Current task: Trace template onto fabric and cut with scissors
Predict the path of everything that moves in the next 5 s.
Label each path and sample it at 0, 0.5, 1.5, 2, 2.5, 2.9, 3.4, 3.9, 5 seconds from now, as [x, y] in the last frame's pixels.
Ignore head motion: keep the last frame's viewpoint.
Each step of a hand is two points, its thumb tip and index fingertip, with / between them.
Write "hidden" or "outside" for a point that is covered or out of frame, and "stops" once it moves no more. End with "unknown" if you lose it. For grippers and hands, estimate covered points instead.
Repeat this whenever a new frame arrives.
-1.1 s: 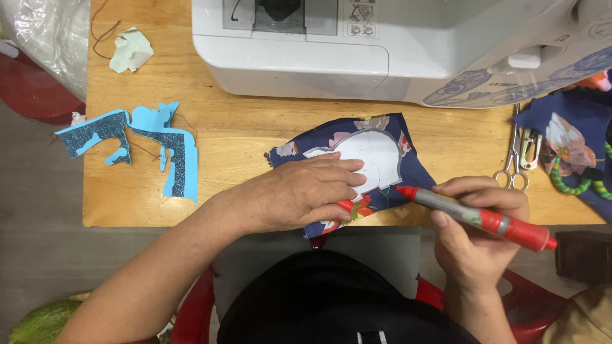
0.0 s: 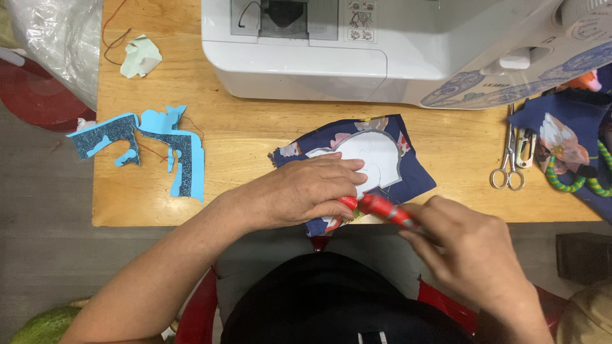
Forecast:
red and silver marker: [411, 222] [432, 220] [400, 217] [410, 236] [406, 222] [400, 221] [396, 220] [383, 233] [423, 201]
metal thread snips: [525, 147] [525, 147] [525, 147] [525, 147] [525, 147] [525, 147] [548, 167] [378, 160] [375, 153]
large red marker cap: hidden [479, 230] hidden hidden [455, 237] [448, 237] [445, 237] [431, 246] [487, 179]
small red marker cap: [347, 203] [349, 201] [350, 203] [360, 220] [357, 207] [350, 207] [347, 205] [333, 221] [361, 226]
left hand: [350, 216]/[355, 196] [352, 215]/[351, 199] [352, 217]/[356, 199] [374, 225]/[348, 211] [363, 212]/[347, 200] [355, 216]/[343, 199] [352, 215]/[341, 200] [341, 227]/[335, 206] [379, 240]/[353, 223]
right hand: [403, 233]/[403, 211] [420, 227]/[418, 210] [404, 232]/[399, 223] [408, 251]/[411, 233] [501, 197]/[488, 193] [525, 152]/[537, 148] [560, 185]/[556, 173] [418, 156]/[400, 151] [424, 216]/[399, 199]

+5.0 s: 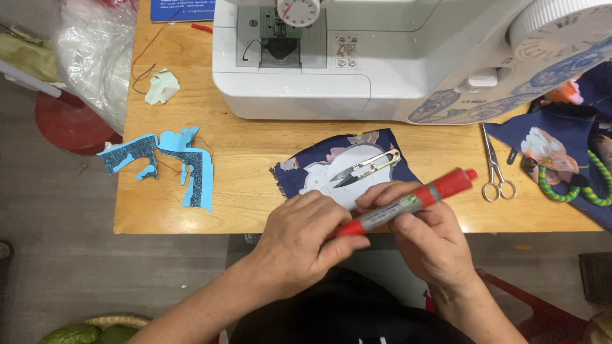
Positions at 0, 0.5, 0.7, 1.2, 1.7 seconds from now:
red and silver marker: [404, 205] [360, 286] [358, 287] [493, 207] [451, 192]
large red marker cap: [455, 183] [358, 174] [330, 171] [276, 166] [276, 160]
left hand: [366, 243]/[343, 228] [353, 291]/[320, 275] [354, 305]/[315, 281] [285, 177]/[272, 164] [347, 198]/[351, 174]
right hand: [404, 219]/[382, 204] [361, 289]/[356, 303] [360, 301]/[374, 295] [476, 228]/[473, 213] [447, 208]/[441, 204]

